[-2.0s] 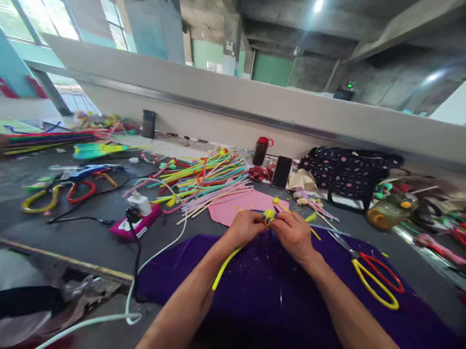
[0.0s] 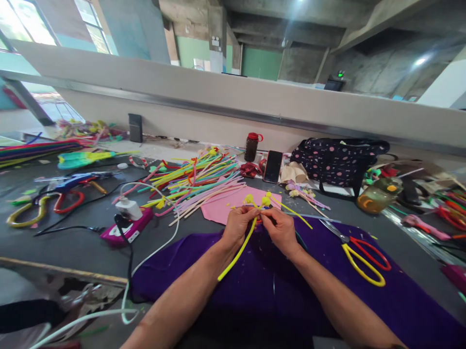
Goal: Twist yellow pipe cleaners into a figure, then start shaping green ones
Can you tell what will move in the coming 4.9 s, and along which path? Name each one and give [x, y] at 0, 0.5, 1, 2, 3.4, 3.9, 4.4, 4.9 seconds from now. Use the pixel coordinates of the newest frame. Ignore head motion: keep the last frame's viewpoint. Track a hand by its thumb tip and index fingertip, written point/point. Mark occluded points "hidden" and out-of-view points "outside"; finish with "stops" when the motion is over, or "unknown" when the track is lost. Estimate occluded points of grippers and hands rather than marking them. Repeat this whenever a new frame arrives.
right hand: [264, 217]/[258, 216] [262, 218]/[257, 220] [261, 215]/[257, 214] [263, 214]/[259, 215] [264, 219]/[267, 225] [263, 213]/[261, 215] [264, 213]/[264, 215] [265, 215]/[264, 210]

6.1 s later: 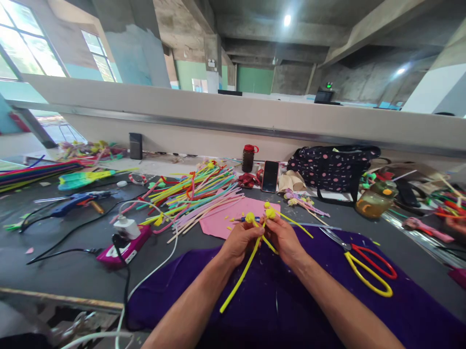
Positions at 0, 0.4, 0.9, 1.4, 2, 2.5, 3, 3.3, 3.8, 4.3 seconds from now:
yellow pipe cleaner figure with two ball ends: [261, 227] [262, 228] [256, 222] [252, 220] [252, 222] [252, 222] [251, 221] [255, 222] [259, 222] [263, 222]
left hand: [265, 230]/[264, 231] [267, 232]/[266, 234] [259, 222]/[259, 224] [254, 220]/[253, 221] [254, 220]/[253, 219] [253, 219]/[253, 219] [254, 219]/[254, 220] [258, 223]/[258, 225] [261, 225]/[263, 227] [260, 225]/[258, 228]
right hand: [267, 222]/[263, 220] [268, 219]/[264, 220] [262, 228]/[261, 227] [257, 234]/[255, 232] [257, 235]/[254, 235] [255, 237]/[254, 238] [257, 234]/[256, 234] [259, 230]/[259, 227] [264, 223]/[261, 225] [264, 225]/[263, 226]

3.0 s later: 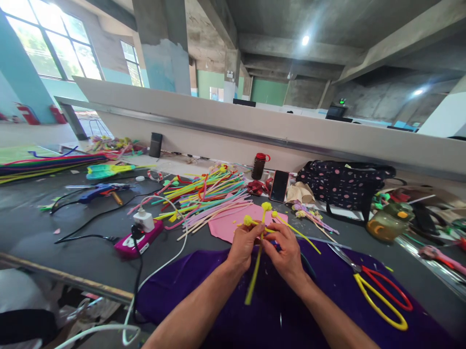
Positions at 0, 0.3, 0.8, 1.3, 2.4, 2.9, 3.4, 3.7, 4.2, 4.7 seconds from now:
yellow pipe cleaner figure with two ball ends: [262, 227] [266, 228] [270, 229] [274, 229] [274, 228] [273, 229] [272, 228] [272, 228] [269, 227] [269, 226]
left hand: [265, 225]/[265, 227] [270, 230]/[269, 232] [273, 232]/[274, 234] [272, 232]/[269, 235] [272, 230]/[272, 233] [273, 231]/[272, 236] [273, 232]/[272, 238] [273, 233]/[271, 238] [270, 229]/[268, 233] [269, 227]/[264, 236]
right hand: [267, 241]/[265, 240] [269, 237]/[269, 234] [275, 230]/[271, 232] [275, 233]/[274, 234] [277, 231]/[275, 230] [275, 231]/[274, 232] [276, 231]/[275, 234] [276, 231]/[274, 233] [273, 233]/[271, 232] [272, 233]/[270, 237]

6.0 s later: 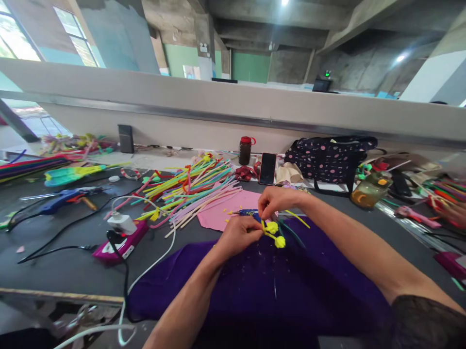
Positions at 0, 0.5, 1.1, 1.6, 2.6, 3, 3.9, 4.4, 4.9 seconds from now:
yellow pipe cleaner figure with two ball ends: [271, 232] [265, 219] [248, 207] [246, 207] [244, 208] [244, 207] [244, 211] [250, 210] [254, 211]
left hand: [261, 233]/[265, 237] [258, 223]/[258, 225] [246, 212]/[245, 215] [241, 209]/[240, 214] [245, 208]/[245, 208] [247, 210]/[246, 208] [246, 211]/[247, 211] [250, 211]/[251, 210] [253, 213]/[252, 213]
right hand: [265, 221]/[263, 221] [270, 216]/[269, 221] [250, 217]/[248, 219] [250, 218]/[246, 215] [254, 216]/[245, 210] [251, 214]/[249, 214] [251, 215]/[246, 214] [255, 214]/[252, 213] [256, 214]/[253, 215]

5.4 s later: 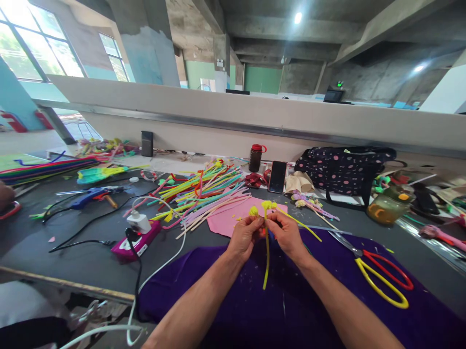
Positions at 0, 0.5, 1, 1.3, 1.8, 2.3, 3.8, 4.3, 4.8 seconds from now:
yellow pipe cleaner figure with two ball ends: [264, 217] [264, 217] [264, 218] [264, 218] [267, 217] [265, 218] [268, 233] [268, 235] [266, 227]
left hand: [263, 219]/[262, 223] [263, 218]/[262, 217] [263, 218]/[262, 217] [264, 219]/[263, 219] [264, 220]/[264, 212] [263, 219]/[263, 218] [276, 235]/[273, 235] [274, 236]/[271, 235] [268, 226]/[264, 219]
right hand: [268, 221]/[265, 225] [268, 219]/[265, 221] [268, 221]/[267, 225] [269, 221]/[266, 224] [272, 218]/[267, 219] [270, 221]/[268, 223] [279, 234]/[277, 237] [277, 235]/[278, 239] [271, 231]/[267, 226]

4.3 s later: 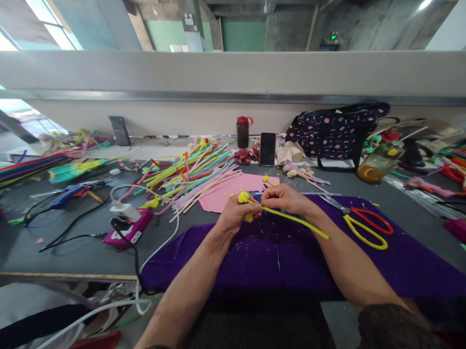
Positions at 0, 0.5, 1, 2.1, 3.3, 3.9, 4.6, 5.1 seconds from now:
yellow pipe cleaner figure with two ball ends: [256, 207] [253, 199] [255, 195] [259, 200] [253, 213] [265, 211] [255, 189] [250, 192]
left hand: [262, 207]/[258, 206] [255, 199]/[251, 193] [234, 183]/[252, 191] [258, 205]/[258, 209] [254, 208]/[254, 210] [257, 210]/[262, 210] [255, 198]/[256, 191] [252, 195]/[254, 197]
right hand: [265, 206]/[266, 209] [258, 203]/[255, 199] [261, 196]/[258, 195] [259, 201]/[262, 205] [260, 206]/[258, 208] [261, 209]/[265, 213] [259, 193]/[259, 195] [252, 198]/[252, 202]

